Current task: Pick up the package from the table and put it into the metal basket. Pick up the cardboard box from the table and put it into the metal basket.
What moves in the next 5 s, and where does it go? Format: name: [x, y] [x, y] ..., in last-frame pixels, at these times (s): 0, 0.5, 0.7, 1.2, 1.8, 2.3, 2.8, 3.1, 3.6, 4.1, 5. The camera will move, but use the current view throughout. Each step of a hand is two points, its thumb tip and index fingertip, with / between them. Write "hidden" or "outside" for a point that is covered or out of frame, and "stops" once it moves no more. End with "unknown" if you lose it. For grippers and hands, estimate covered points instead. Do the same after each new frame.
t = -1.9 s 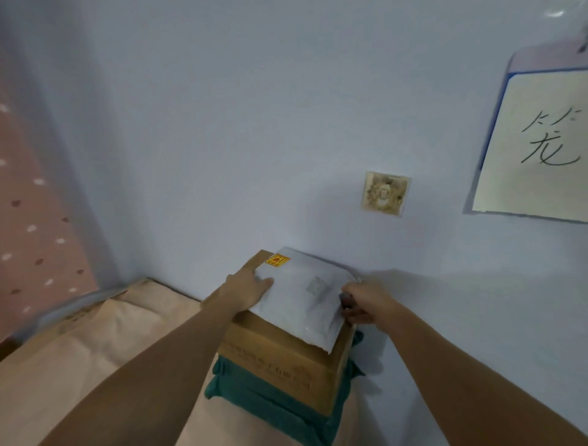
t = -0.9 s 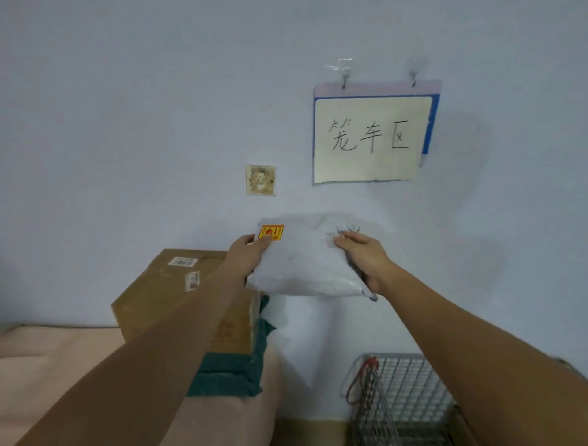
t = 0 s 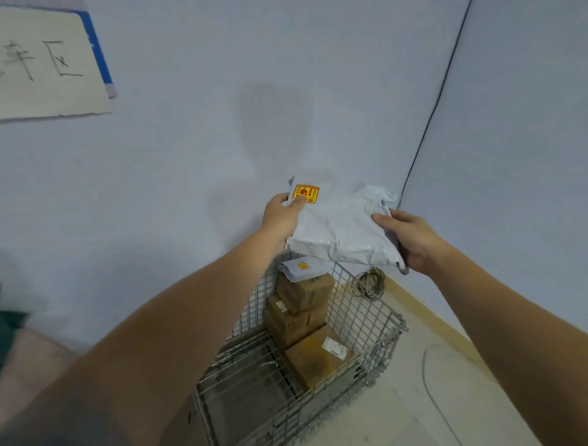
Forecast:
white mailer bag with yellow sticker: [342, 223] [361, 204] [355, 205] [330, 240] [324, 331] [318, 354] [321, 345] stops
left hand: [302, 196]/[298, 197] [333, 183]/[329, 185] [330, 188]/[324, 190] [317, 233]/[312, 232] [317, 328]/[311, 323] [315, 357]/[310, 354] [307, 342]/[300, 336] [292, 273]/[278, 266] [259, 191]/[222, 173] outside outside
right hand: [373, 218]/[374, 213] [385, 200]/[388, 192] [376, 200]/[378, 193] [349, 232]/[346, 226] [338, 315]/[334, 309] [328, 336]/[329, 338] [332, 328]/[330, 320] [325, 270]/[324, 272] [306, 178]/[297, 159] [159, 214]/[136, 172] outside

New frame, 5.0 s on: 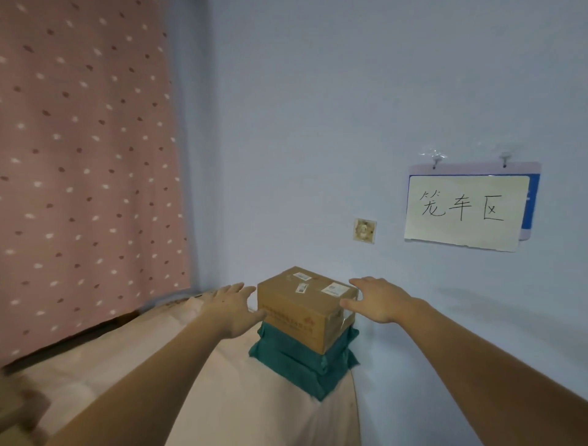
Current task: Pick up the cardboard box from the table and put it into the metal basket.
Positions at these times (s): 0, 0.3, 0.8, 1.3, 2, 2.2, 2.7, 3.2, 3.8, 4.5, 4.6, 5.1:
cardboard box labelled T6-538: [307, 306] [307, 306] [307, 306] [306, 304] [305, 282] [328, 292] outside hidden hidden outside outside outside
left hand: [268, 307]/[253, 283] [260, 286]/[249, 270] [280, 268]/[268, 264] [288, 274]/[275, 284] [278, 256]/[271, 267] [296, 261]/[294, 267] [503, 387]/[494, 384] outside outside outside outside outside
right hand: [340, 299]/[349, 280] [324, 283]/[334, 272] [328, 285]/[336, 282] [328, 294]/[339, 302] [345, 272]/[351, 278] [377, 280]/[398, 293] outside unknown

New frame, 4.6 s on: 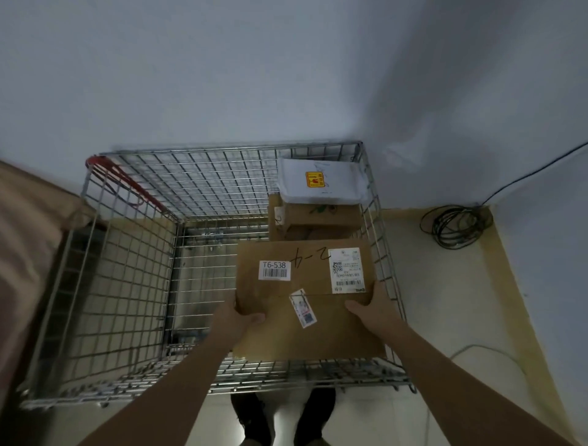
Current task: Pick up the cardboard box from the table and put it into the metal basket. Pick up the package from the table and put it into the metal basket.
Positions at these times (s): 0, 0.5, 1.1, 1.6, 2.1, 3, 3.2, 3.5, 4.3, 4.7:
cardboard box labelled T6-538: [308, 299] [304, 284] [305, 286] [285, 290] stops
left hand: [265, 319]/[246, 297] [275, 297]/[261, 282] [274, 283]/[259, 271] [180, 183]/[160, 147] unknown
right hand: [345, 300]/[369, 280] [328, 294]/[351, 270] [321, 302]/[332, 280] [320, 208]/[337, 174] unknown

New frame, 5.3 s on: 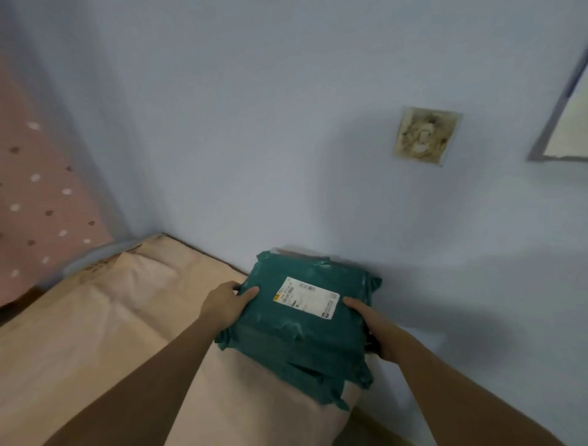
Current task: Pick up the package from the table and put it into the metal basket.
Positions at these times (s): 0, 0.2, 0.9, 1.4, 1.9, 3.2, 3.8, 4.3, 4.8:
green package with white label: [305, 311] [303, 305] hidden hidden hidden outside outside outside outside
left hand: [258, 285]/[243, 289] [233, 275]/[234, 280] outside unknown
right hand: [338, 300]/[344, 314] [352, 295]/[351, 305] unknown

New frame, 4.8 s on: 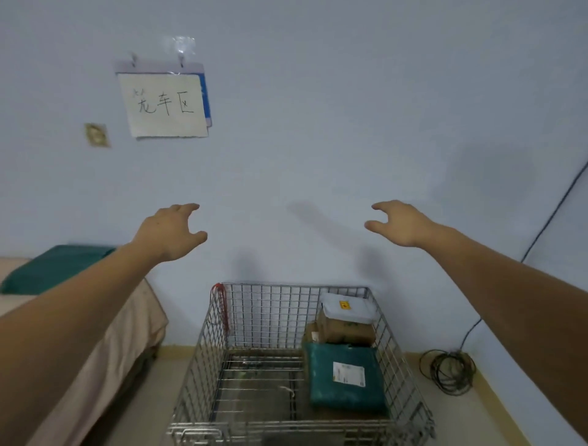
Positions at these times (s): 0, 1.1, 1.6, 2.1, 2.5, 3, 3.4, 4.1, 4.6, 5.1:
plain green package: [57, 267] [57, 267] [57, 267] [57, 267] [77, 269] [83, 275] [79, 261] [87, 181] [203, 212] [361, 250]
left hand: [205, 232]/[195, 204] outside outside outside [36, 256]/[23, 259] [44, 263]/[28, 272] [38, 252]/[23, 260] [31, 163]/[52, 177] [173, 182]/[176, 199] [323, 214]/[330, 231]
right hand: [366, 223]/[375, 206] [33, 201]/[54, 177] [55, 197]/[74, 183] [85, 216]/[103, 208] [99, 250]/[109, 254] [90, 259]/[100, 271] [91, 244]/[104, 253] [125, 169]/[140, 180] [271, 212]/[270, 227] [446, 266]/[433, 273]

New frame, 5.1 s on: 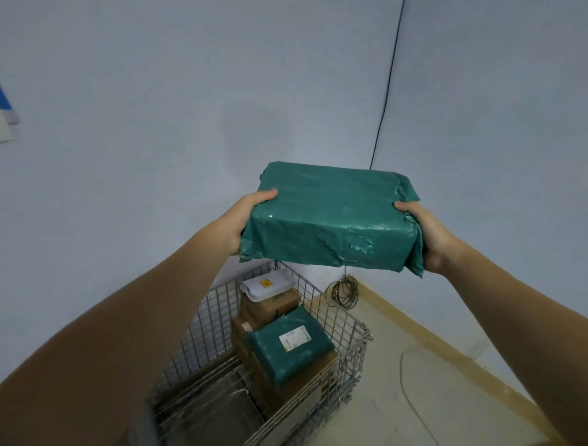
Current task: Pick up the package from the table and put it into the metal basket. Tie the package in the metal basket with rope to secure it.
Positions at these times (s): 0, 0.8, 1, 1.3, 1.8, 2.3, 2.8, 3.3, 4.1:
plain green package: [333, 217] [323, 235] [306, 258] [296, 303] [294, 321] [291, 315] stops
left hand: [281, 196]/[285, 211] [295, 230]/[289, 240] [288, 261]/[271, 274] [280, 314]/[270, 323] [278, 337]/[267, 334] [254, 295]/[243, 288] [191, 223]/[167, 208] [92, 258]/[24, 238] outside
right hand: [393, 206]/[380, 215] [349, 224]/[343, 231] [327, 246]/[326, 253] [313, 290]/[313, 296] [313, 311]/[314, 307] [314, 275]/[313, 273] [287, 196]/[288, 185] [230, 194]/[224, 170] [127, 248]/[139, 218]

